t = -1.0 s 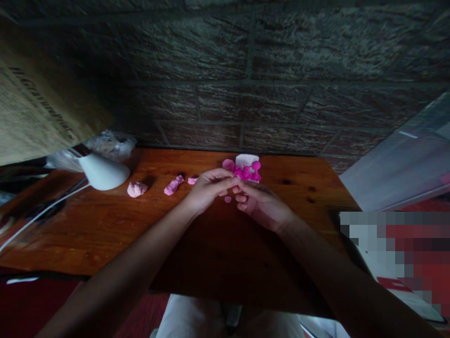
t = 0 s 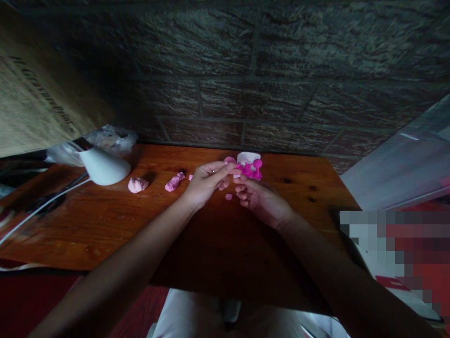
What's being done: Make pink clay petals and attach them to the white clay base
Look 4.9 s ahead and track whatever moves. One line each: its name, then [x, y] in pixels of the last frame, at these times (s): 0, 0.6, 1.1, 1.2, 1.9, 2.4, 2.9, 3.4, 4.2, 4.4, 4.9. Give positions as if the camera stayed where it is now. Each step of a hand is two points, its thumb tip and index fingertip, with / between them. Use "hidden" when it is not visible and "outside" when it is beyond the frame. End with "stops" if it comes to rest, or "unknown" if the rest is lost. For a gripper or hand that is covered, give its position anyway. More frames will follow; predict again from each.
left hand: [237, 167]/[236, 172] [240, 171]/[239, 176] [247, 179]/[244, 187] [247, 178]/[245, 188] [241, 174]/[248, 184] [242, 180]/[243, 182] [241, 178]/[244, 179] [240, 175]/[243, 174] [243, 176]/[242, 173] [244, 179]/[244, 174] [240, 171]/[243, 173]
right hand: [237, 176]/[235, 181] [244, 170]/[244, 178] [240, 175]/[240, 176] [239, 177]/[238, 177] [232, 189]/[233, 176] [234, 186]/[235, 176] [234, 188]/[236, 176] [240, 182]/[240, 174] [239, 178]/[236, 176] [239, 179]/[235, 176] [245, 171]/[242, 176]

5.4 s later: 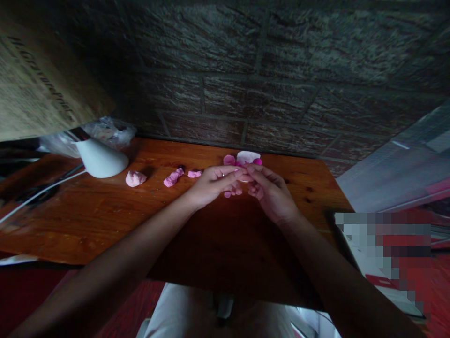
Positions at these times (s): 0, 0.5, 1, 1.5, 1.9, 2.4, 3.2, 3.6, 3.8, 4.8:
small pink clay piece: [243, 172] [237, 179] [242, 177] [240, 177] [243, 179] [242, 176] [245, 172] [242, 171] [243, 170] [241, 174]
left hand: [244, 175]/[249, 178] [250, 187]/[240, 189] [246, 182]/[249, 183] [246, 177]/[247, 184] [245, 176]/[246, 183] [243, 175]/[244, 183] [244, 175]/[244, 170] [244, 174]/[244, 168] [242, 175]/[242, 168] [247, 179]/[241, 175]
right hand: [248, 170]/[244, 170] [239, 178]/[235, 176] [243, 174]/[239, 176] [243, 177]/[238, 175] [242, 179]/[237, 180] [245, 176]/[240, 178] [246, 170]/[241, 176] [244, 172]/[241, 170] [243, 172]/[240, 173] [245, 173]/[240, 178]

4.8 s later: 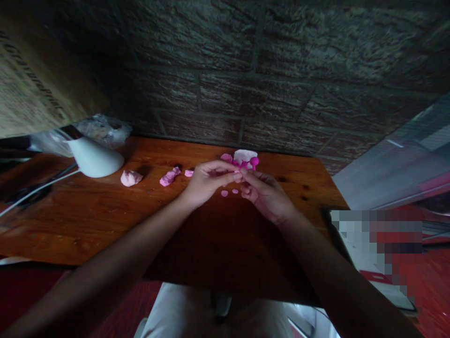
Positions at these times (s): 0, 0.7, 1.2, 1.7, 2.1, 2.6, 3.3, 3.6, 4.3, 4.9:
small pink clay piece: [237, 173] [234, 172] [236, 172] [235, 171] [233, 168] [232, 166] [230, 165] [230, 166] [234, 178] [239, 174]
left hand: [243, 177]/[238, 173] [234, 165]/[235, 174] [239, 170]/[240, 174] [239, 171]/[240, 176] [235, 164]/[236, 171] [234, 164]/[237, 170] [234, 162]/[240, 170] [233, 163]/[239, 172] [239, 168]/[242, 182] [242, 174]/[244, 181]

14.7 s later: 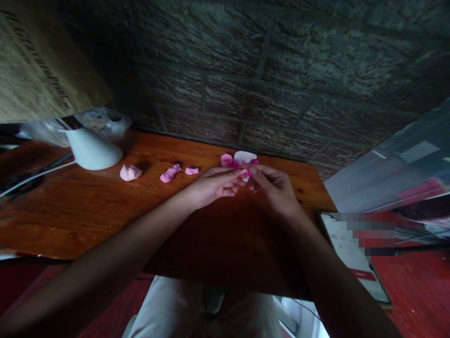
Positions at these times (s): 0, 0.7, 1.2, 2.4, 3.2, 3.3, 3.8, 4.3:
small pink clay piece: [245, 173] [244, 173] [235, 175] [237, 176] [238, 175] stops
small pink clay disc: hidden [224, 193] [224, 193] [237, 177] [239, 177] stops
left hand: [246, 173]/[246, 176] [247, 174]/[246, 177] [239, 177]/[237, 178] [234, 181]/[236, 179] [236, 182]/[237, 181] [236, 182]/[237, 181] [238, 183]/[240, 176] [239, 180]/[239, 173]
right hand: [249, 171]/[240, 172] [245, 172]/[243, 168] [239, 177]/[234, 176] [241, 176]/[238, 173] [240, 176]/[237, 173] [238, 178]/[237, 174] [237, 178]/[237, 175] [241, 175]/[239, 172]

